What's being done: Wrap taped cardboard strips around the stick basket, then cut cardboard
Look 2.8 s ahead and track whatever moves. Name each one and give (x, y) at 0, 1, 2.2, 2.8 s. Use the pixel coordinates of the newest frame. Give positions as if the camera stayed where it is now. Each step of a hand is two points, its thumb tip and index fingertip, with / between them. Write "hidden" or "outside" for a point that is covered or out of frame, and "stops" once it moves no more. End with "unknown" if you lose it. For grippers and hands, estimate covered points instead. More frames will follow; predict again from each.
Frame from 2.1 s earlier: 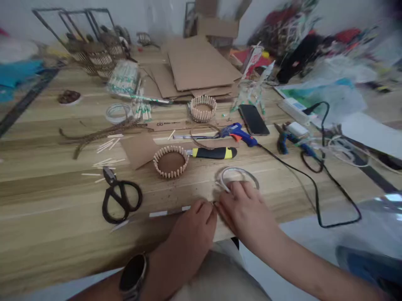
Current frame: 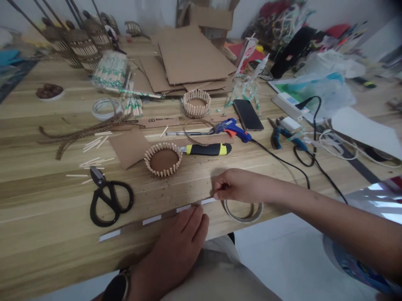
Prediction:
narrow cardboard strip with tape patches: (160, 217) (162, 216) (146, 222) (141, 221)
left hand: (194, 231)/(207, 218) (204, 220)/(213, 207) (208, 198)/(211, 206) (201, 197)/(205, 211)
right hand: (215, 197)/(220, 201) (221, 193)/(226, 200) (224, 195)/(227, 202) (228, 199)/(216, 190)

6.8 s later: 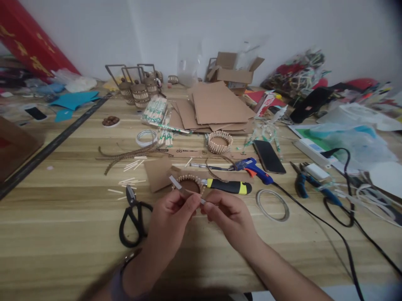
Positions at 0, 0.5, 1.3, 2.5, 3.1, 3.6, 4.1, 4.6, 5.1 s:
left hand: (202, 194)/(198, 205) (194, 187)/(192, 200) (195, 194)/(194, 207) (195, 198)/(198, 209) (193, 199)/(195, 209) (194, 202)/(198, 211) (195, 198)/(196, 209) (195, 202)/(197, 211) (195, 199)/(196, 209)
right hand: (203, 202)/(206, 216) (209, 193)/(208, 194) (203, 193)/(200, 198) (205, 196)/(200, 198) (205, 197)/(201, 200) (206, 196)/(203, 200) stops

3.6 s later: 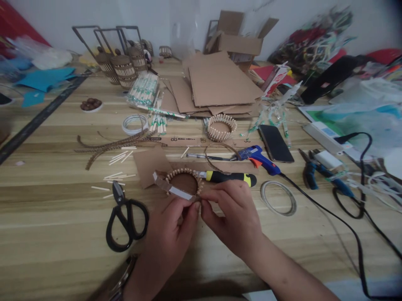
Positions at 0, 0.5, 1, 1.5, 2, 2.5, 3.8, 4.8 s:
narrow cardboard strip with tape patches: (187, 196) (183, 192) (186, 196) (183, 194) (186, 195) (174, 187) (191, 192) (181, 196)
left hand: (191, 203)/(196, 215) (193, 198)/(194, 211) (193, 203)/(195, 214) (192, 200)/(193, 211) (195, 202)/(194, 212) (188, 190)/(179, 202) (204, 208)/(202, 215) (189, 199)/(187, 210)
right hand: (205, 196)/(202, 201) (209, 195)/(206, 202) (207, 197)/(203, 203) (208, 198)/(203, 204) (214, 199)/(212, 209) (265, 191)/(264, 198) (205, 201)/(206, 210) (204, 197)/(201, 201)

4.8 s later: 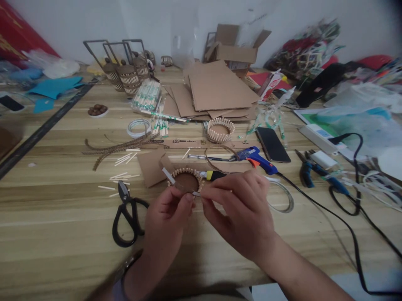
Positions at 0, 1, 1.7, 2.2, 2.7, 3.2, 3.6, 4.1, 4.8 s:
narrow cardboard strip with tape patches: (183, 191) (186, 196) (188, 195) (185, 195) (182, 194) (181, 190) (191, 198) (189, 173) (186, 180)
left hand: (191, 194)/(189, 205) (191, 201)/(197, 208) (189, 200)/(192, 208) (188, 201)/(194, 205) (183, 196)/(184, 208) (179, 191)/(177, 206) (195, 205)/(196, 213) (191, 198)/(197, 192) (185, 198)/(191, 207)
right hand: (204, 191)/(202, 194) (204, 193)/(201, 199) (211, 194)/(206, 200) (201, 198)/(197, 199) (219, 188)/(215, 195) (293, 161)/(284, 160) (246, 168)/(240, 165) (197, 196)/(199, 202) (191, 208)/(191, 209)

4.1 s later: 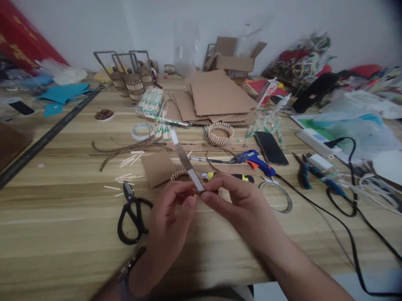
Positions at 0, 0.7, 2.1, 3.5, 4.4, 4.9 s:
narrow cardboard strip with tape patches: (192, 172) (189, 178) (193, 194) (213, 240) (193, 265) (198, 223)
left hand: (194, 196)/(199, 190) (188, 195)/(194, 203) (195, 204)/(199, 216) (204, 249)/(199, 257) (219, 237)/(215, 251) (217, 219)/(208, 223)
right hand: (200, 193)/(202, 198) (194, 202)/(195, 203) (207, 196)/(203, 207) (247, 182)/(233, 185) (214, 235)/(218, 233) (219, 193)/(217, 192)

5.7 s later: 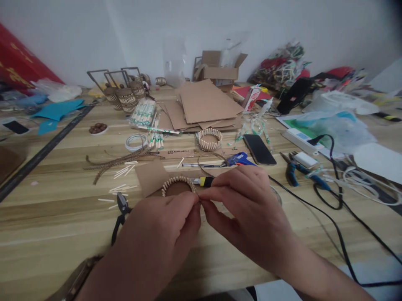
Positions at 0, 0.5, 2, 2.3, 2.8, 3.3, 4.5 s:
narrow cardboard strip with tape patches: (197, 199) hidden hidden hidden hidden (194, 196) (176, 178)
left hand: (196, 204)/(191, 228) (191, 199)/(186, 222) (186, 195)/(184, 218) (186, 194)/(185, 216) (186, 192)/(185, 213) (189, 203)/(190, 226) (197, 183)/(213, 217)
right hand: (205, 194)/(203, 204) (198, 187)/(197, 199) (198, 187)/(192, 196) (199, 186)/(195, 196) (199, 183)/(198, 194) (226, 168)/(224, 176) (236, 171)/(225, 166)

